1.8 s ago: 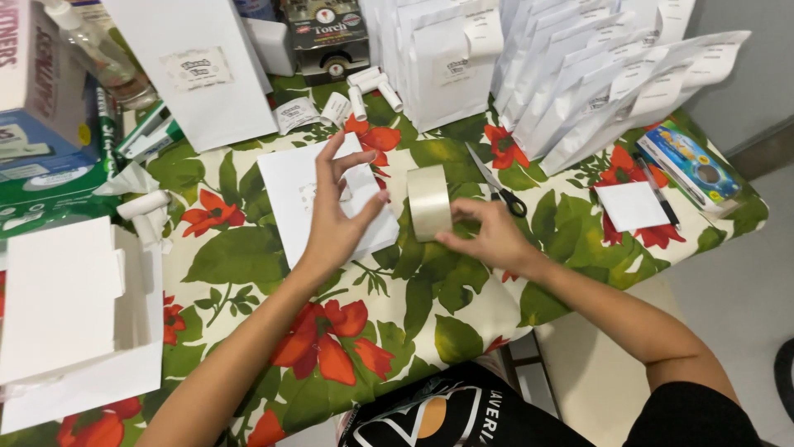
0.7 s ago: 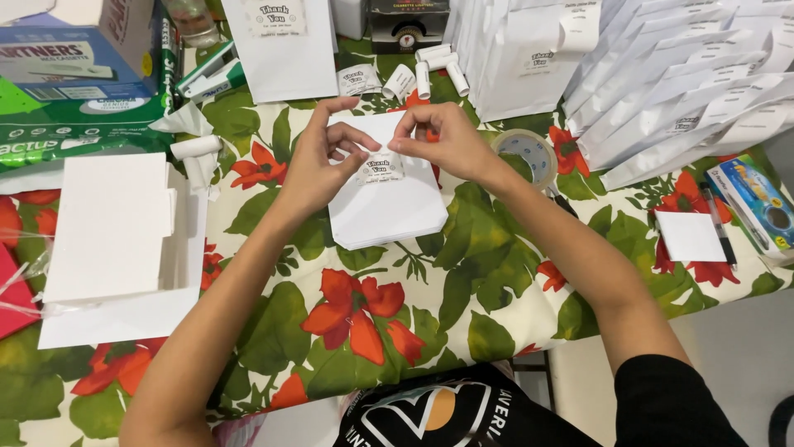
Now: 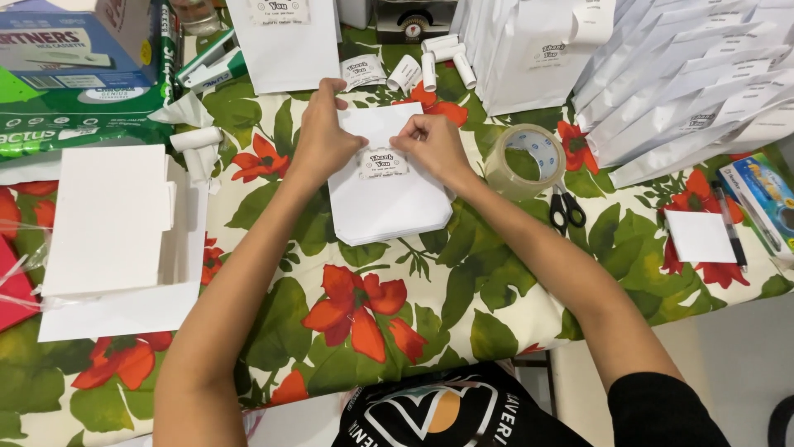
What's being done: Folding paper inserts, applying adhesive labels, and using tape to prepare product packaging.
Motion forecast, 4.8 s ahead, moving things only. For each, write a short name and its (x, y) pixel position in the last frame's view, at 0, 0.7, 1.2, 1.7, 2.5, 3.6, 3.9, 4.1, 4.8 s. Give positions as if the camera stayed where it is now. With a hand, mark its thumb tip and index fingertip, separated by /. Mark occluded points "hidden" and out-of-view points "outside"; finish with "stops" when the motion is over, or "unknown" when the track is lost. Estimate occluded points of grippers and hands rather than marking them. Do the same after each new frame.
left hand: (366, 143)/(346, 88) (361, 143)/(347, 81) (376, 152)/(354, 96) (373, 132)/(361, 98) (362, 140)/(358, 108) (362, 126)/(344, 101) (369, 130)/(367, 127) (374, 138)/(374, 134) (376, 171)/(356, 133)
right hand: (390, 142)/(399, 147) (394, 133)/(401, 138) (395, 134)/(394, 131) (405, 129)/(405, 126) (401, 143)/(408, 150) (412, 163)/(407, 141) (401, 136)/(405, 120) (398, 133)/(403, 122) (405, 170)/(409, 168)

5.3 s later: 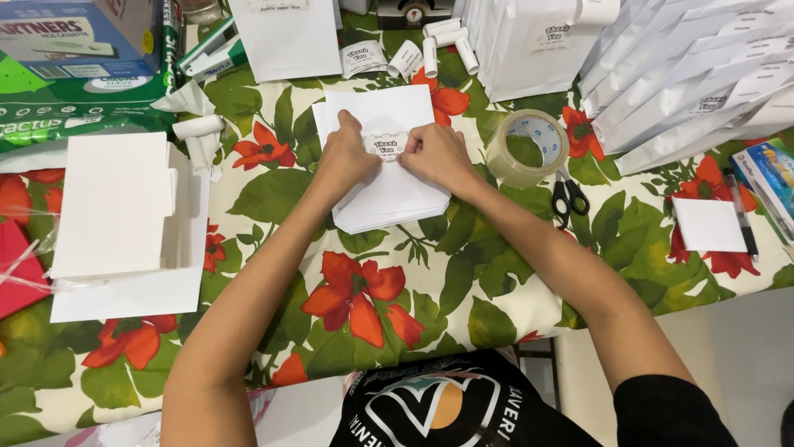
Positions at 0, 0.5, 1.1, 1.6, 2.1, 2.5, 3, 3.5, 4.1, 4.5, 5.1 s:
white paper envelope: (387, 156) (386, 156) (387, 149) (372, 117) (343, 142) (350, 154) (352, 148) (350, 143) (353, 140) (352, 143) (349, 145)
Thank You label: (385, 147) (385, 145) (386, 143) (384, 111) hidden hidden hidden hidden hidden hidden hidden
left hand: (371, 169)/(358, 132) (363, 167)/(342, 128) (362, 160)/(352, 135) (344, 120)/(307, 81) (320, 171)/(329, 175) (331, 198)/(333, 191) (397, 200)/(396, 194) (392, 182)/(385, 178) (384, 181)/(372, 183) (330, 186)/(323, 187) (400, 239)/(381, 189)
right hand: (402, 162)/(406, 162) (406, 160)/(401, 151) (426, 155)/(437, 129) (441, 97)/(438, 90) (419, 178)/(420, 176) (413, 193)/(415, 191) (415, 192)/(414, 192) (418, 182)/(418, 176) (416, 198)/(403, 189) (392, 214)/(387, 187) (386, 222)/(385, 188)

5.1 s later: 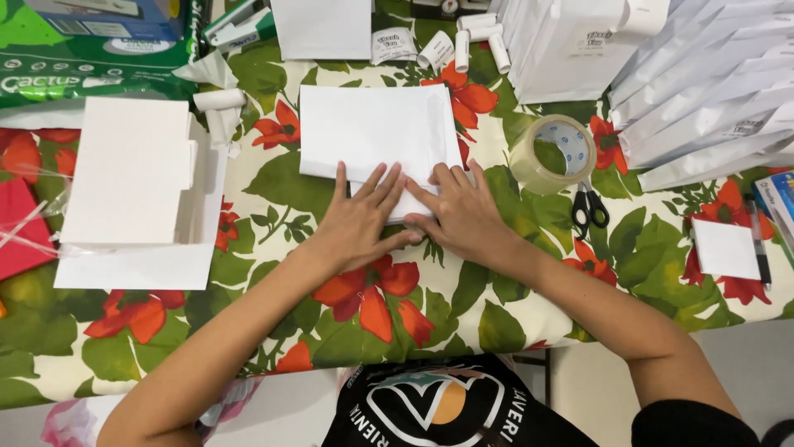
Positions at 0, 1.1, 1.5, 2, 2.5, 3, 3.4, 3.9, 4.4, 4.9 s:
white paper envelope: (377, 137) (375, 137) (380, 136) (378, 145) (392, 153) (425, 218) (431, 241) (429, 242) (427, 241) (418, 243)
left hand: (421, 237)/(403, 184) (355, 234)/(336, 177) (347, 199)/(314, 149) (343, 168)/(293, 123) (334, 134)/(346, 131) (380, 173)/(398, 177) (391, 184)/(402, 210) (412, 207)/(409, 198) (417, 215)/(414, 210) (425, 199)/(422, 205)
right hand: (407, 219)/(408, 184) (417, 131)/(422, 90) (426, 135)/(438, 113) (430, 171)/(436, 167) (456, 208)/(461, 200) (473, 144)/(470, 99) (480, 153)/(471, 141) (459, 192)/(451, 165) (463, 201)/(463, 178) (445, 197)/(444, 177)

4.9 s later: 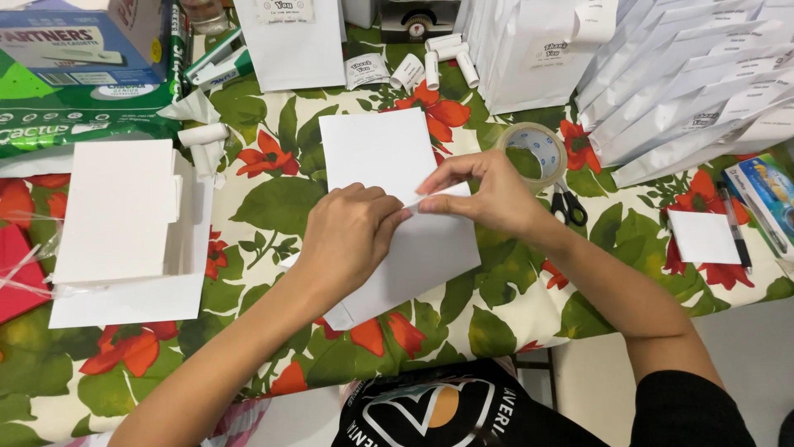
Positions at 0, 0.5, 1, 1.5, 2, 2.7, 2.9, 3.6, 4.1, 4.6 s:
white paper envelope: (397, 255) (386, 252) (391, 258) (395, 271) (406, 276) (423, 264) (425, 268) (412, 269) (452, 241) (451, 226)
left hand: (401, 212)/(399, 217) (382, 200)/(386, 209) (394, 207)/(396, 211) (397, 214)/(400, 223) (396, 192)/(404, 215) (413, 200)/(421, 220) (425, 211)/(424, 212) (426, 207)/(423, 211) (406, 232)/(397, 250) (370, 236)/(376, 248)
right hand: (419, 208)/(417, 190) (425, 182)/(420, 182) (425, 193)/(424, 192) (435, 195)/(441, 211) (439, 202)/(443, 206) (439, 186)/(438, 192) (443, 180)/(438, 192) (435, 185)/(434, 188) (469, 154)/(470, 153) (479, 130)/(482, 131)

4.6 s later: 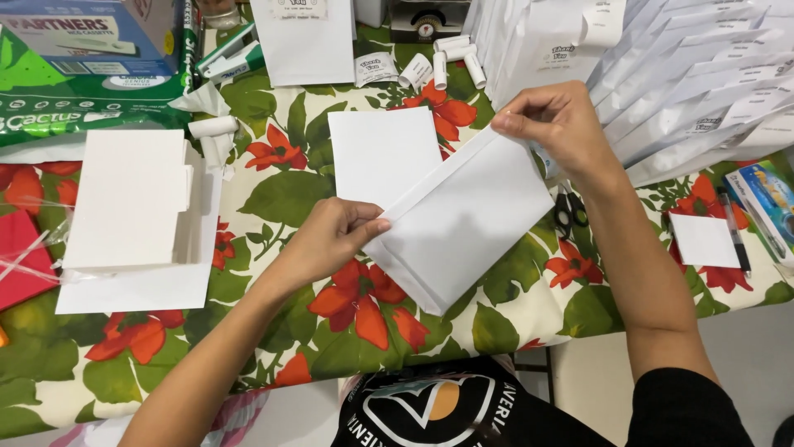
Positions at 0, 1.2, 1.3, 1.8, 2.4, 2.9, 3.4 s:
white paper envelope: (459, 219) (407, 151) (408, 148) (408, 146) (407, 140) (406, 143) (397, 144)
left hand: (378, 227)/(384, 239) (360, 191)/(350, 152) (364, 198)/(352, 159) (366, 206)/(353, 160) (373, 202)/(354, 159) (373, 201)/(369, 185) (370, 195)/(368, 183)
right hand: (490, 124)/(492, 124) (379, 209)/(373, 203) (379, 211)/(378, 205) (382, 202)/(383, 201) (385, 199)/(385, 192) (401, 190)/(408, 189) (395, 191)/(422, 172)

